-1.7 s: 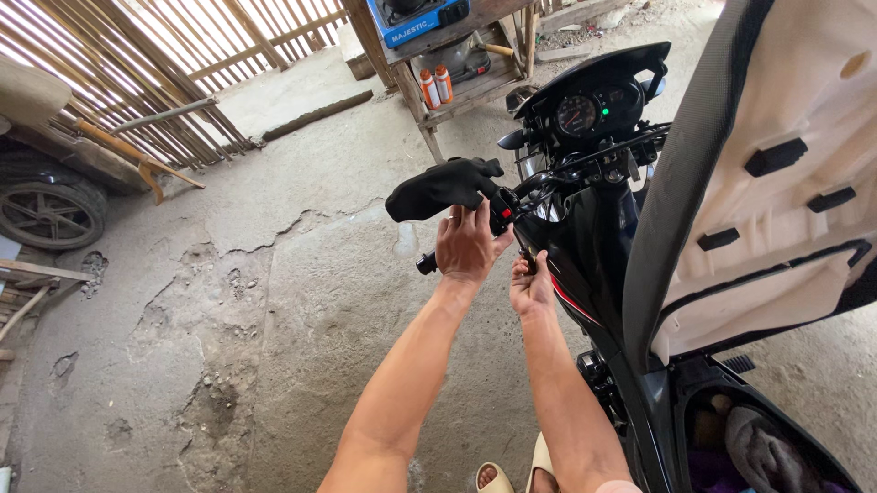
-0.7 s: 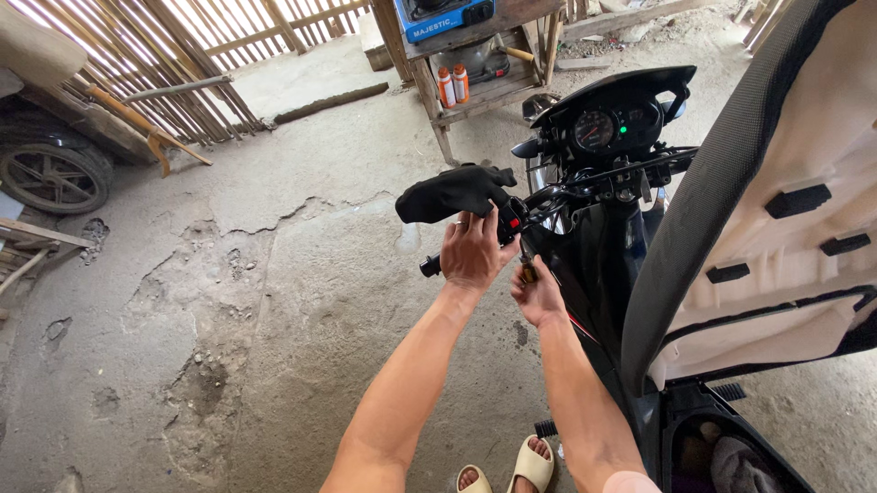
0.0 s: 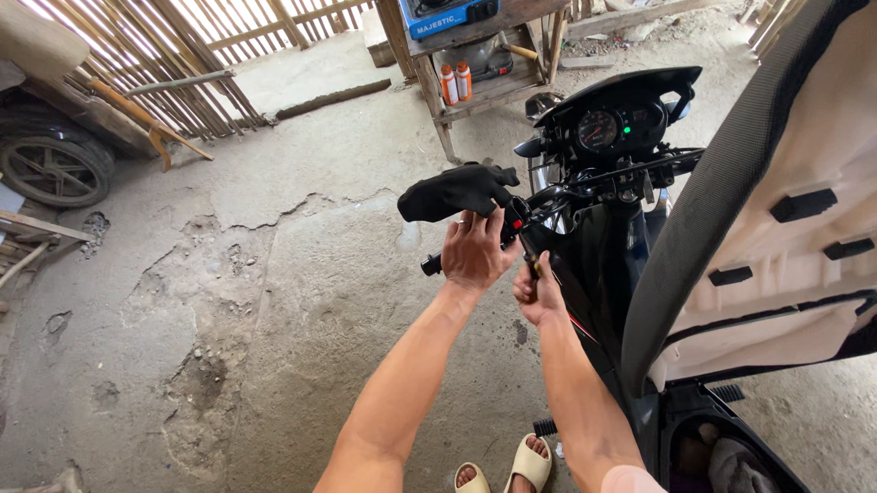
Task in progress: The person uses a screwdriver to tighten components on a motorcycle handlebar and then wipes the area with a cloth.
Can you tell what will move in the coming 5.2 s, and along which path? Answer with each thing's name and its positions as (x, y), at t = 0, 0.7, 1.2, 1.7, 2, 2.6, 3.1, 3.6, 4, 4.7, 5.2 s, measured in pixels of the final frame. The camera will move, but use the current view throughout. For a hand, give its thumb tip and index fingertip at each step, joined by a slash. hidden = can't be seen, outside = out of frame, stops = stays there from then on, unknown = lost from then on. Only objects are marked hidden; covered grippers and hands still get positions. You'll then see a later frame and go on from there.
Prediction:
black and yellow screwdriver: (532, 263) (532, 266) (533, 264) (530, 265) (530, 266) (533, 260) (525, 262) (524, 264) (530, 262) (536, 265) (535, 235)
left hand: (517, 234)/(497, 199) (517, 234)/(494, 200) (519, 233)/(498, 201) (518, 232)/(498, 199) (519, 233)/(497, 201) (518, 233)/(496, 202) (515, 236)/(495, 200) (516, 234)/(494, 198) (517, 234)/(498, 200) (508, 221)/(485, 192) (517, 207)/(504, 175)
right hand: (544, 256)/(528, 265) (547, 258)/(535, 257) (547, 255)/(536, 255) (544, 258)/(531, 258) (544, 258)/(532, 259) (542, 252)/(529, 262) (538, 264)/(526, 259) (536, 255)/(522, 258) (545, 248)/(535, 280) (552, 268)/(535, 276) (539, 240)/(534, 230)

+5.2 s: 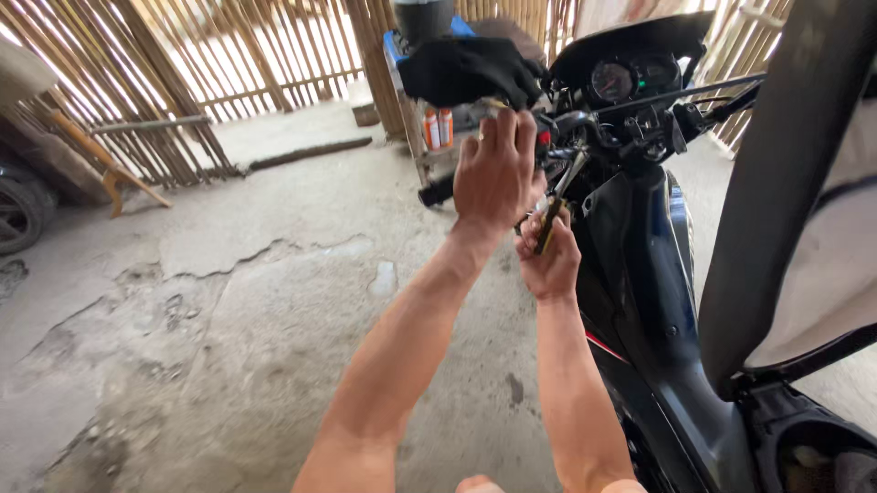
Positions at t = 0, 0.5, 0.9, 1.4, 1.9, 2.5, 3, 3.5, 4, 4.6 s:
black and yellow screwdriver: (551, 216) (532, 228) (537, 216) (550, 217) (557, 215) (563, 214) (561, 211) (549, 214) (547, 213) (532, 209)
left hand: (533, 168)/(521, 112) (526, 172)/(486, 129) (523, 181)/(506, 108) (529, 176)/(499, 97) (538, 176)/(500, 92) (538, 177)/(498, 97) (538, 177)/(497, 99) (533, 179)/(495, 99) (532, 178)/(497, 98) (518, 177)/(503, 96)
right hand: (557, 222)/(549, 211) (536, 227)/(539, 222) (541, 221)/(542, 216) (553, 225)/(553, 221) (559, 220)/(558, 218) (559, 220)/(569, 216) (559, 216)/(556, 213) (560, 208)/(541, 216) (550, 209)/(532, 216) (542, 195)/(524, 211)

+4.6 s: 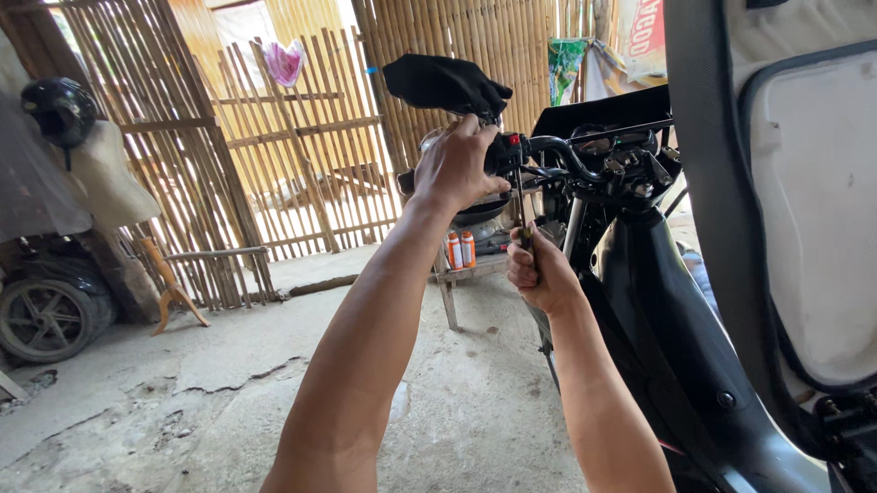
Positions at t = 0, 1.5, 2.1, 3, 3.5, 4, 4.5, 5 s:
black and yellow screwdriver: (525, 236) (495, 275) (502, 253) (506, 261) (571, 329) (575, 337) (563, 334) (563, 340)
left hand: (505, 195)/(490, 127) (522, 231)/(537, 240) (524, 210)/(539, 215) (560, 238)/(564, 253) (616, 287)/(613, 303) (605, 286)/(610, 306) (599, 279)/(603, 299) (595, 286)/(602, 308)
right hand: (535, 223)/(517, 237) (519, 257)/(499, 267) (513, 238)/(509, 246) (507, 243)/(511, 254) (568, 328)/(578, 334) (569, 336)/(584, 343) (553, 328)/(572, 337) (557, 336)/(571, 344)

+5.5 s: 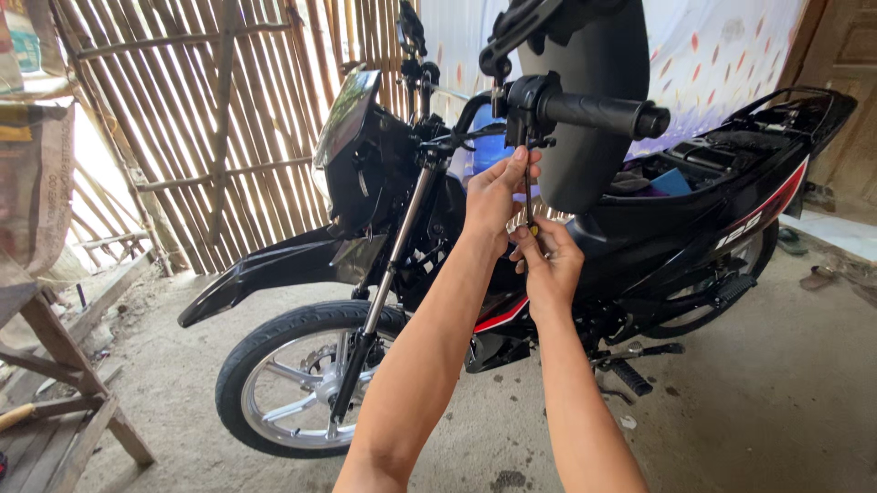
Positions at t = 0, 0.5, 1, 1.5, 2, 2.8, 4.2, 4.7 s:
black and yellow screwdriver: (530, 222) (525, 203) (524, 200) (523, 190) (529, 194) (522, 194) (523, 205) (525, 189)
left hand: (524, 149)/(540, 157) (517, 129)/(534, 149) (523, 140)/(536, 162) (511, 146)/(494, 135) (514, 133)/(548, 45) (502, 156)/(519, 67) (508, 161)/(502, 120) (534, 209)/(523, 204)
right hand: (518, 228)/(526, 218) (514, 208)/(519, 199) (519, 200)/(515, 196) (515, 206)/(525, 197) (545, 216)/(533, 204) (534, 215)/(523, 206) (536, 218)/(518, 212) (541, 219)/(522, 206)

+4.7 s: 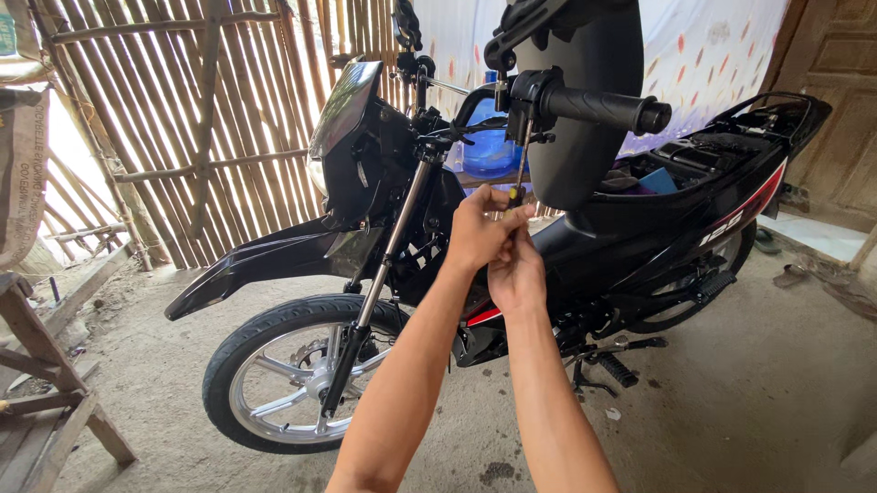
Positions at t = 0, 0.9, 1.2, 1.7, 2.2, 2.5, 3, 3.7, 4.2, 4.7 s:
black and yellow screwdriver: (517, 193) (523, 203) (527, 201) (521, 202) (514, 198) (515, 204) (521, 198) (513, 194) (525, 197) (531, 207)
left hand: (526, 213)/(514, 208) (523, 211)/(523, 195) (527, 214)/(532, 198) (526, 212)/(526, 211) (528, 203)/(515, 196) (526, 210)/(518, 199) (536, 201)/(524, 199) (525, 197)/(513, 184) (537, 201)/(528, 188) (505, 132)/(539, 146)
right hand: (531, 222)/(514, 210) (535, 233)/(513, 238) (543, 229)/(513, 248) (527, 231)/(507, 233) (526, 233)/(506, 232) (530, 229)/(507, 227) (529, 218)/(505, 228) (527, 212)/(497, 211) (536, 203)/(501, 222) (559, 194)/(525, 232)

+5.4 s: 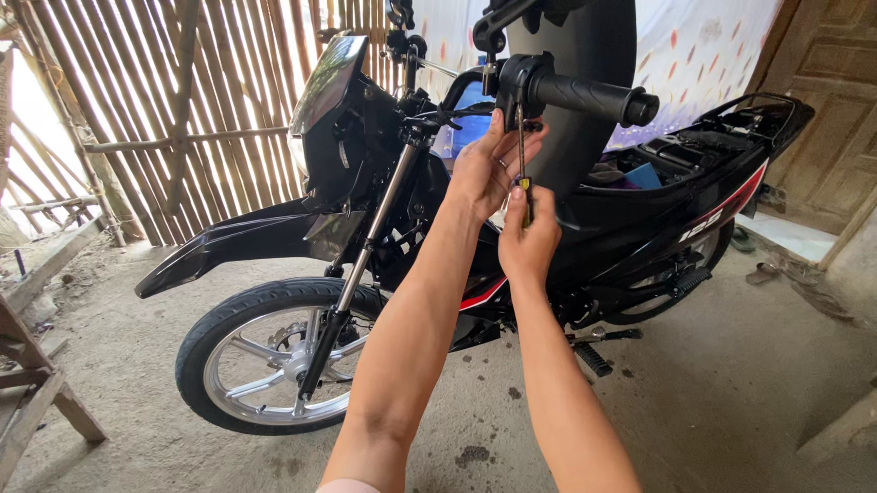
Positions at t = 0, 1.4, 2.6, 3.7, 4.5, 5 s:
black and yellow screwdriver: (523, 183) (575, 167) (523, 186) (507, 177) stops
left hand: (494, 113)/(527, 119) (495, 132)/(501, 119) (489, 139)/(491, 125) (506, 147)/(488, 110) (506, 146)/(487, 131) (515, 146)/(511, 145)
right hand: (517, 191)/(517, 197) (565, 133)/(548, 133) (507, 191)/(511, 194) (493, 178)/(504, 180) (505, 182)/(496, 185) (506, 197)/(505, 182)

